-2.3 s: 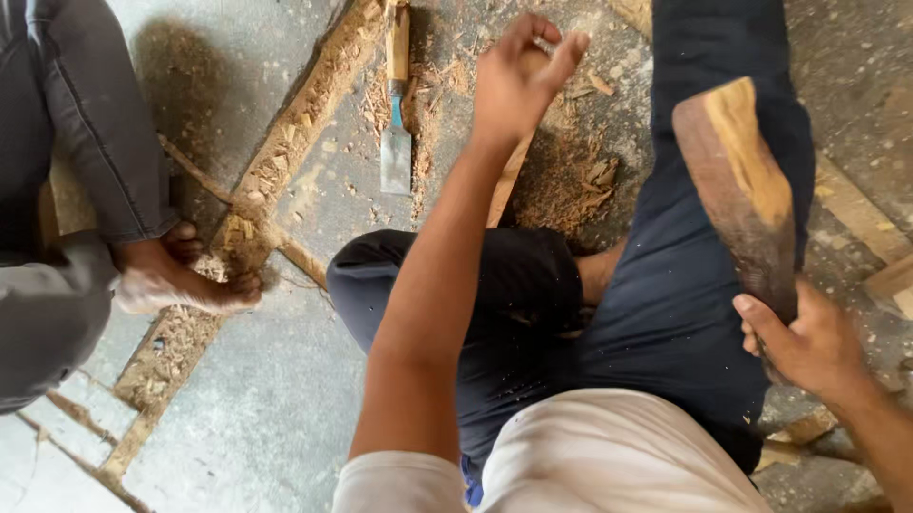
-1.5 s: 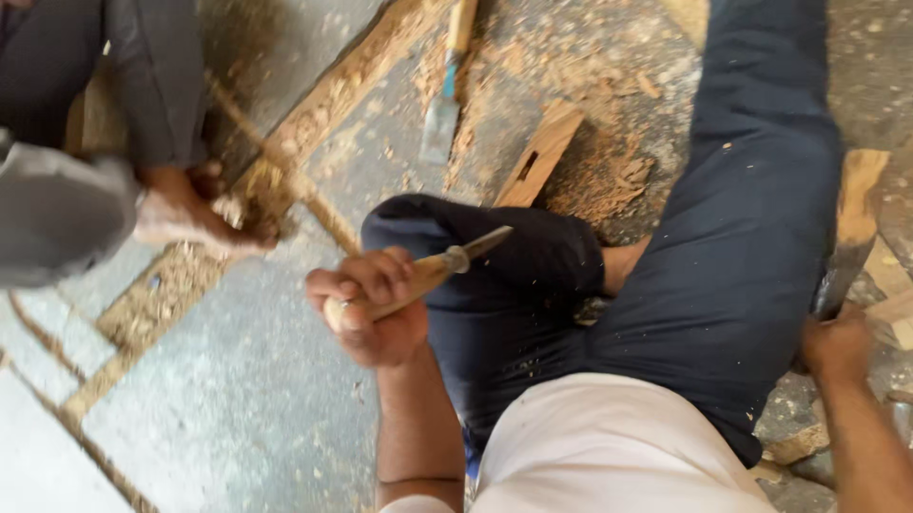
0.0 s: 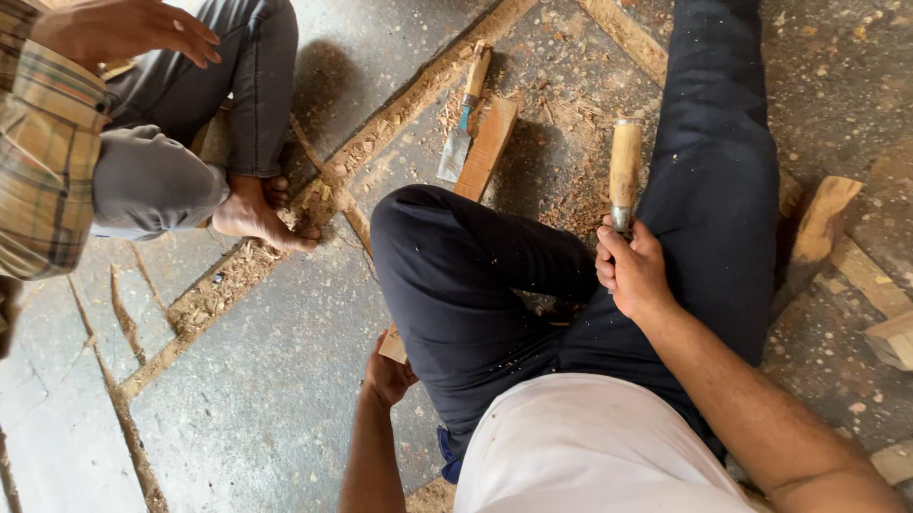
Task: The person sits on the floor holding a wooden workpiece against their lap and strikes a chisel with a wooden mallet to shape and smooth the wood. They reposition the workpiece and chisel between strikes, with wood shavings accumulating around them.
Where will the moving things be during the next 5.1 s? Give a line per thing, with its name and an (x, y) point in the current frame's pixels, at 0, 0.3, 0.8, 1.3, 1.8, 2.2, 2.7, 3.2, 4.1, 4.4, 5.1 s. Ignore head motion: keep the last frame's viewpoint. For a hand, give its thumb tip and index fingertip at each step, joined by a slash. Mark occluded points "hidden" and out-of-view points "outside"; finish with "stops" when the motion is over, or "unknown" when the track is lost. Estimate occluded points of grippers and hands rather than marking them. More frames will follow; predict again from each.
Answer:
wooden club mallet: (813, 242) (813, 242) (813, 242) (813, 242) (813, 242) hidden hidden hidden hidden (585, 76) (608, 245)
chisel with thick wooden handle: (623, 192) (614, 197) (609, 196) (609, 193) (606, 165) (499, 113) (448, 127) (498, 134) (558, 139) (552, 144) (484, 211)
wooden workpiece with mortise slot: (482, 157) (520, 174) (529, 178) stops
left hand: (384, 332)/(413, 329) (426, 355)/(409, 334) (452, 348)/(433, 329) (444, 350)/(431, 332) (499, 165)/(492, 126) (512, 108)/(519, 103) (460, 107)/(459, 105) (518, 142)/(504, 120) (579, 145)/(568, 138) (576, 154)/(567, 141) (497, 205)/(501, 199)
right hand: (601, 232)/(605, 223) (595, 234)/(599, 225) (592, 236)/(597, 226) (597, 236)/(598, 227) (606, 204)/(598, 198) (605, 201)/(606, 187) (645, 203)/(658, 192) unknown

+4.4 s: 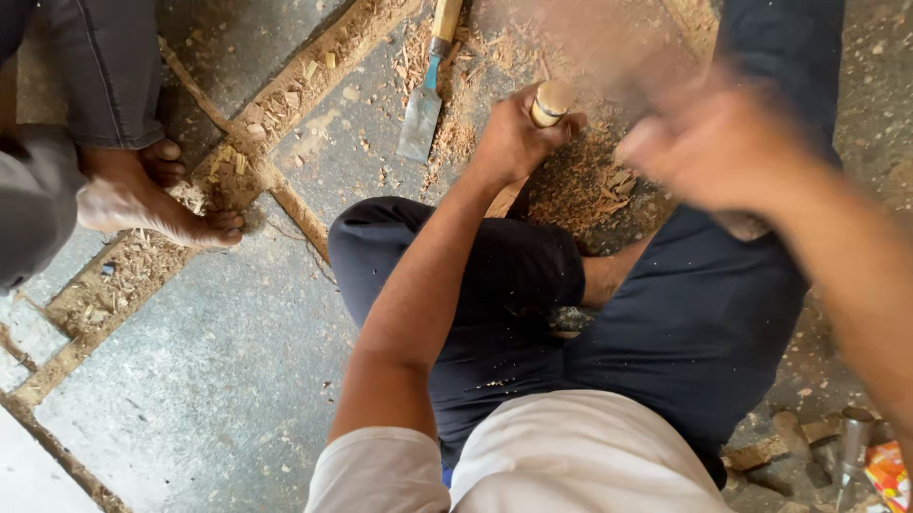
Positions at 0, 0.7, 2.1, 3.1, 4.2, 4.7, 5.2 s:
wooden club mallet: (649, 78) (604, 239) (593, 259) (716, 108) outside (613, 245) (617, 246)
chisel with thick wooden handle: (546, 108) (468, 216) (424, 139) (522, 112) (520, 120) (529, 111) (475, 188)
left hand: (577, 127)/(563, 103) (485, 208)/(490, 201) (457, 129)/(433, 125) (547, 130)/(538, 117) (547, 141)/(534, 119) (563, 109)/(535, 77) (517, 174)/(492, 172)
right hand: (644, 138)/outside (596, 255)/(599, 242) (571, 317)/(577, 311) (605, 209)/(617, 157) (719, 222)/(741, 195) (600, 279)/(593, 271) (594, 291)/(583, 272)

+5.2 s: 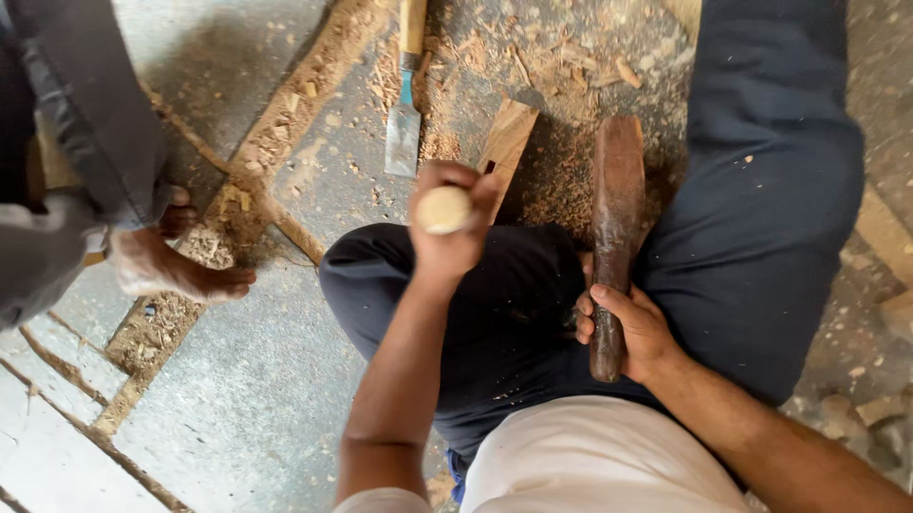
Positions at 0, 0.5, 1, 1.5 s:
wooden club mallet: (615, 242) (626, 256) (623, 233) (647, 79)
chisel with thick wooden handle: (454, 204) (430, 199) (436, 174) (452, 131)
left hand: (495, 185)/(469, 186) (474, 183)/(450, 183) (467, 150)/(448, 153) (484, 116)/(471, 120)
right hand: (598, 290)/(587, 270) (586, 322)/(591, 303) (593, 310)/(592, 276) (586, 180)/(596, 153)

